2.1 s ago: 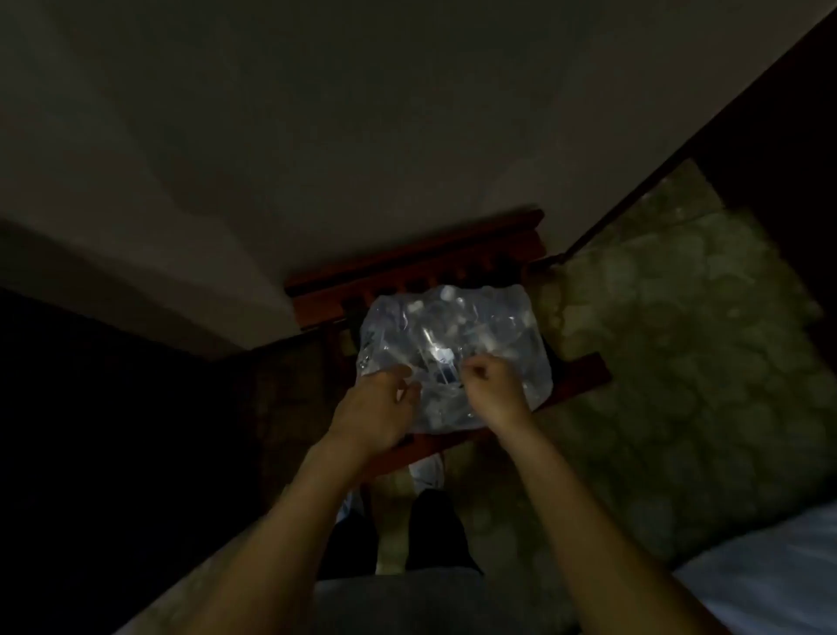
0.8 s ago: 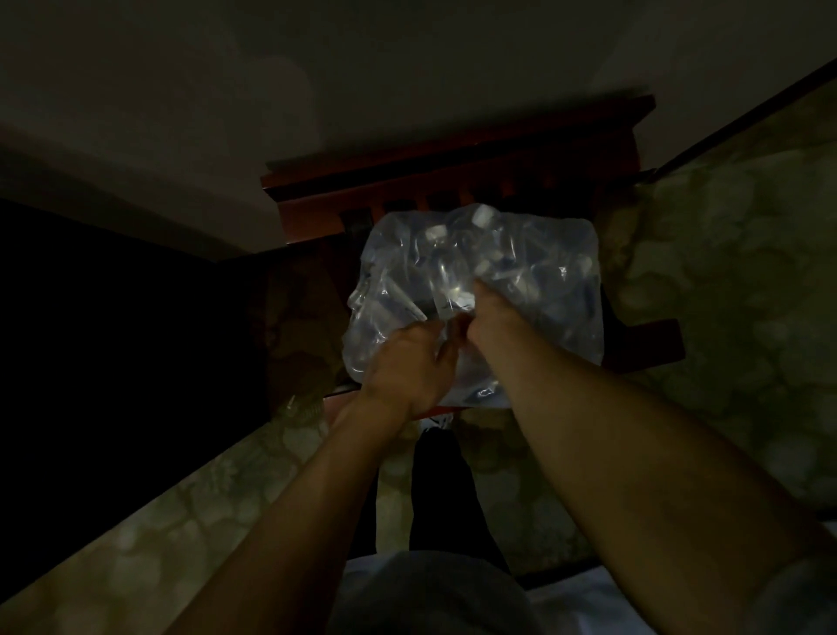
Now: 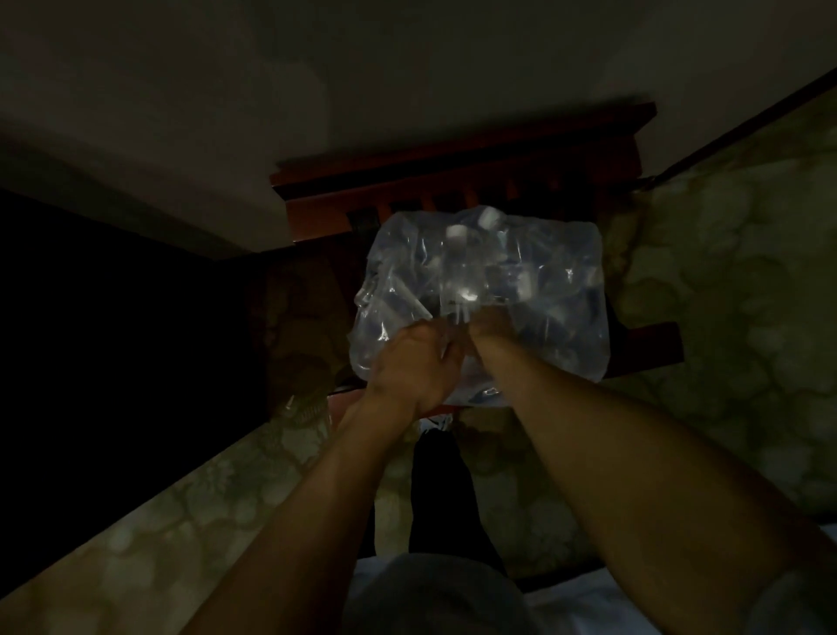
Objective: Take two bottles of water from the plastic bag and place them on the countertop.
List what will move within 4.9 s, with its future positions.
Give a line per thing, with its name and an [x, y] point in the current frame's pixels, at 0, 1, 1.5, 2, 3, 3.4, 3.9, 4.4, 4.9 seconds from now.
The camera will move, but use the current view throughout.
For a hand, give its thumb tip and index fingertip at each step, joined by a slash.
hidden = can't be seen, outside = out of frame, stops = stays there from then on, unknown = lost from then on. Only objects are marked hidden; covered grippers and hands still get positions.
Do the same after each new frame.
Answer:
clear water bottle with white cap: [460, 275] [464, 309] [383, 295] [422, 313] [396, 270] [310, 106] hidden hidden hidden
clear water bottle with white cap: hidden hidden hidden hidden [459, 307] outside hidden hidden hidden
left hand: [461, 334]/[460, 323] [503, 336]/[466, 335] [407, 318]/[389, 317] [444, 332]/[429, 335] [431, 294]/[418, 293] [361, 208]/[328, 148] unknown
right hand: [475, 314]/[474, 317] [451, 384]/[453, 376] [452, 322]/[452, 303] [456, 370]/[458, 356] [458, 303]/[473, 277] outside unknown

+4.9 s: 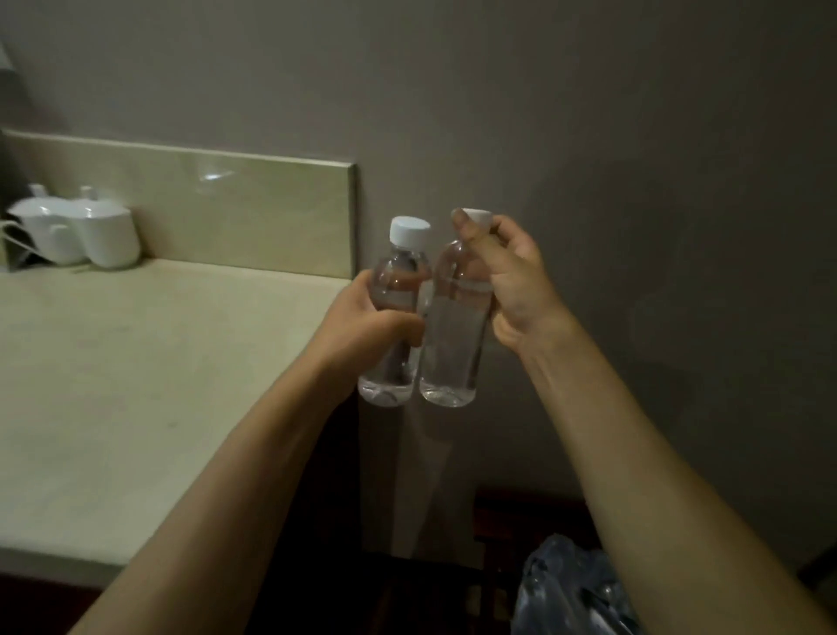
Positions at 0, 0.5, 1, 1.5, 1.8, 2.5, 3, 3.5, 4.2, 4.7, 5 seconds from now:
clear water bottle with white cap: [395, 314] [137, 253] [110, 235] [43, 212] [33, 211] [84, 225] [90, 214] [86, 207] [85, 199] [96, 198] [102, 200]
clear water bottle with white cap: [458, 312] [215, 261] [189, 251] [130, 231] [98, 221] [147, 235] [148, 225] [155, 220] [159, 214] stops
left hand: [418, 334]/[427, 298] [225, 274]/[223, 235] [175, 251]/[175, 207] [127, 217]/[130, 199] [121, 220]/[128, 201] [145, 290]/[155, 260] [149, 270]/[134, 256] [143, 260]/[122, 246] [140, 253]/[122, 244] [150, 246]/[138, 246] [153, 244]/[141, 246]
right hand: [452, 218]/[460, 228] [219, 185]/[258, 193] [186, 180]/[223, 191] [144, 175]/[176, 185] [123, 165]/[165, 187] [154, 286]/[192, 260] [150, 267]/[186, 258] [157, 260]/[193, 251] [161, 256]/[197, 248] stops

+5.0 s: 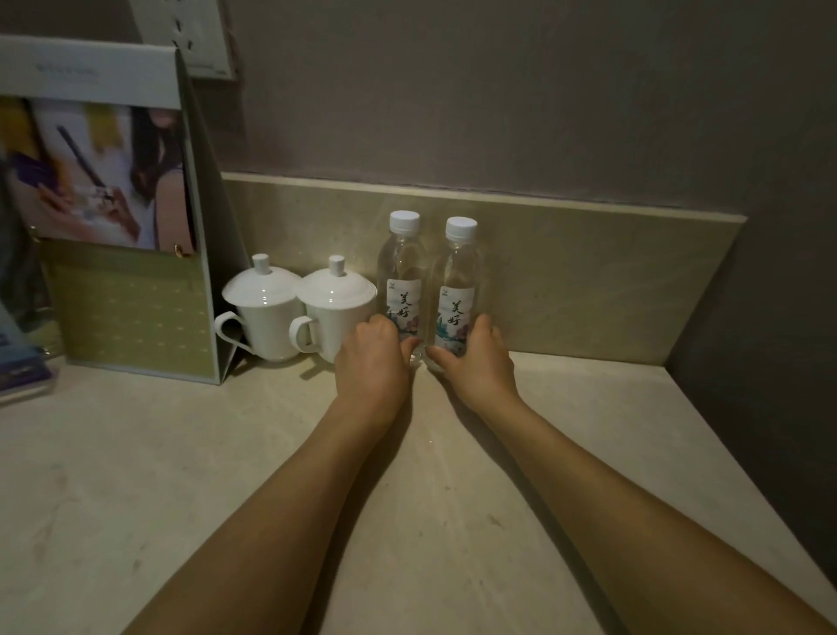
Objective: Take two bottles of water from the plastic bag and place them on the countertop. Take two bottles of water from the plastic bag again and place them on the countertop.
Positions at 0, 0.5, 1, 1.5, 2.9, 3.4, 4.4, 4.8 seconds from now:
clear water bottle with white cap: [402, 289] [400, 289] [398, 290] [398, 290] [468, 318] hidden hidden hidden
clear water bottle with white cap: [454, 292] [453, 292] [453, 292] [454, 293] [518, 321] hidden hidden hidden
left hand: [414, 332]/[389, 332] [409, 332]/[386, 331] [406, 333]/[383, 331] [407, 333]/[386, 331] [704, 355]/[686, 396] outside outside outside
right hand: [428, 344]/[464, 327] [428, 340]/[460, 326] [428, 340]/[462, 324] [431, 341]/[461, 328] [722, 366]/[724, 396] outside outside outside

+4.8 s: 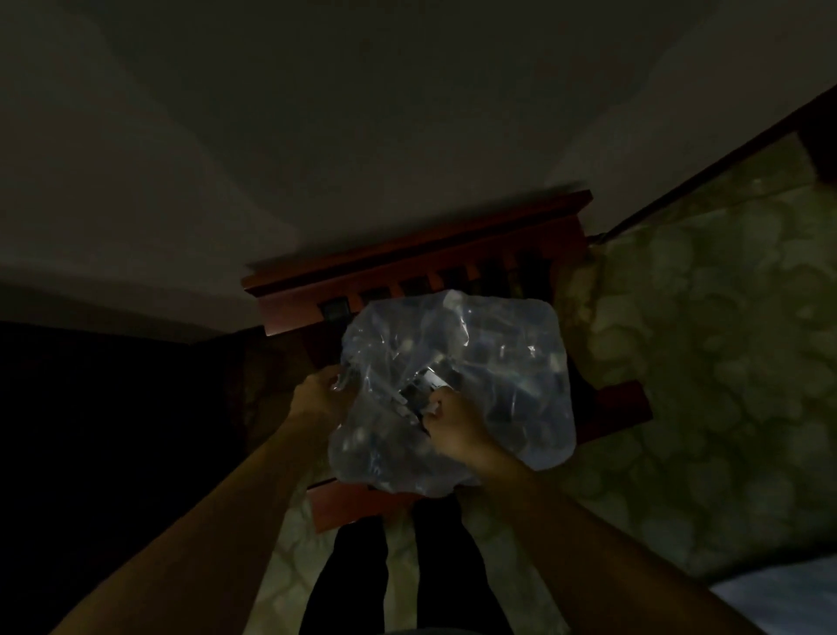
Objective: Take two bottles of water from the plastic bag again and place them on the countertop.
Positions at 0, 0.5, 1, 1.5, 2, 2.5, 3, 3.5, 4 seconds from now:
clear water bottle with white cap: hidden [335, 386] [280, 392] [297, 399] [339, 379] [367, 350] [315, 125] hidden hidden
clear water bottle with white cap: hidden hidden hidden hidden [425, 391] [444, 363] hidden hidden hidden
left hand: [356, 382]/[349, 374] [352, 382]/[324, 381] [275, 377]/[258, 398] [298, 408]/[307, 416] [341, 389]/[357, 408] [374, 378]/[365, 365] [354, 475]/[326, 224] unknown
right hand: [425, 414]/[423, 415] [403, 415]/[420, 386] [390, 396]/[413, 390] [389, 401]/[414, 387] [414, 406]/[427, 389] [417, 339]/[456, 302] unknown

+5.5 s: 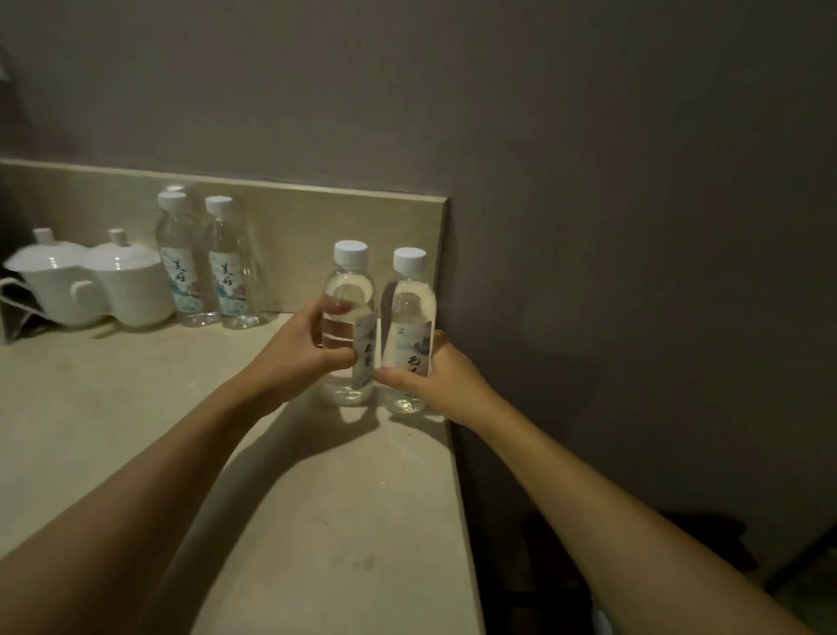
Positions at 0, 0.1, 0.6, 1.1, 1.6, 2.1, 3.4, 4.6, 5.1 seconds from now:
clear water bottle with white cap: [348, 325] [346, 325] [329, 321] [306, 310] [270, 287] [274, 280] [273, 266] stops
clear water bottle with white cap: [407, 333] [401, 330] [379, 326] [358, 314] [315, 288] [319, 283] [315, 268] stops
left hand: [364, 359]/[360, 308] [373, 368]/[362, 309] [335, 362]/[333, 308] [317, 359]/[304, 318] [285, 328]/[256, 295] [283, 321]/[252, 307] [281, 302]/[262, 297] [267, 301]/[265, 316] [313, 304]/[325, 331]
right hand: [374, 374]/[400, 342] [365, 379]/[392, 351] [347, 374]/[391, 335] [329, 364]/[371, 330] [294, 330]/[332, 307] [299, 329]/[333, 311] [298, 308]/[327, 297] [307, 310]/[329, 305] [364, 310]/[363, 327]

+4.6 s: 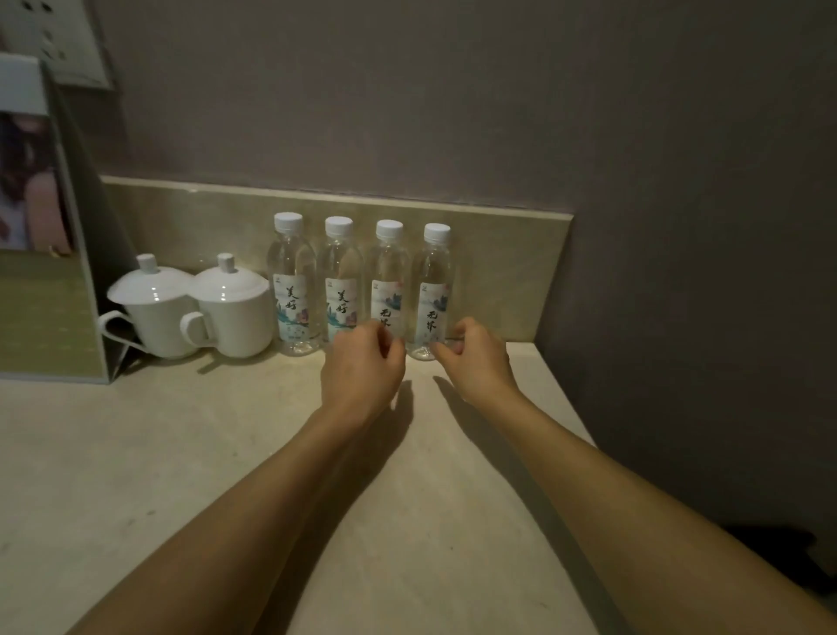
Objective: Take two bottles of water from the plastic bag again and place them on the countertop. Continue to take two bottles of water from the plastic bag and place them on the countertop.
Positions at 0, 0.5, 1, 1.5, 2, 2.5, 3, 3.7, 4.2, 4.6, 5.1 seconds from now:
clear water bottle with white cap: hidden hidden hidden hidden hidden hidden hidden outside outside outside [740, 614]
left hand: [397, 333]/[393, 348] [472, 342]/[479, 370] outside outside outside [797, 602]/[799, 624] [743, 625]/outside outside outside unknown
right hand: [431, 339]/[449, 332] [524, 347]/[525, 366] outside outside outside outside outside outside outside outside/[796, 631] [814, 620]/[818, 630]

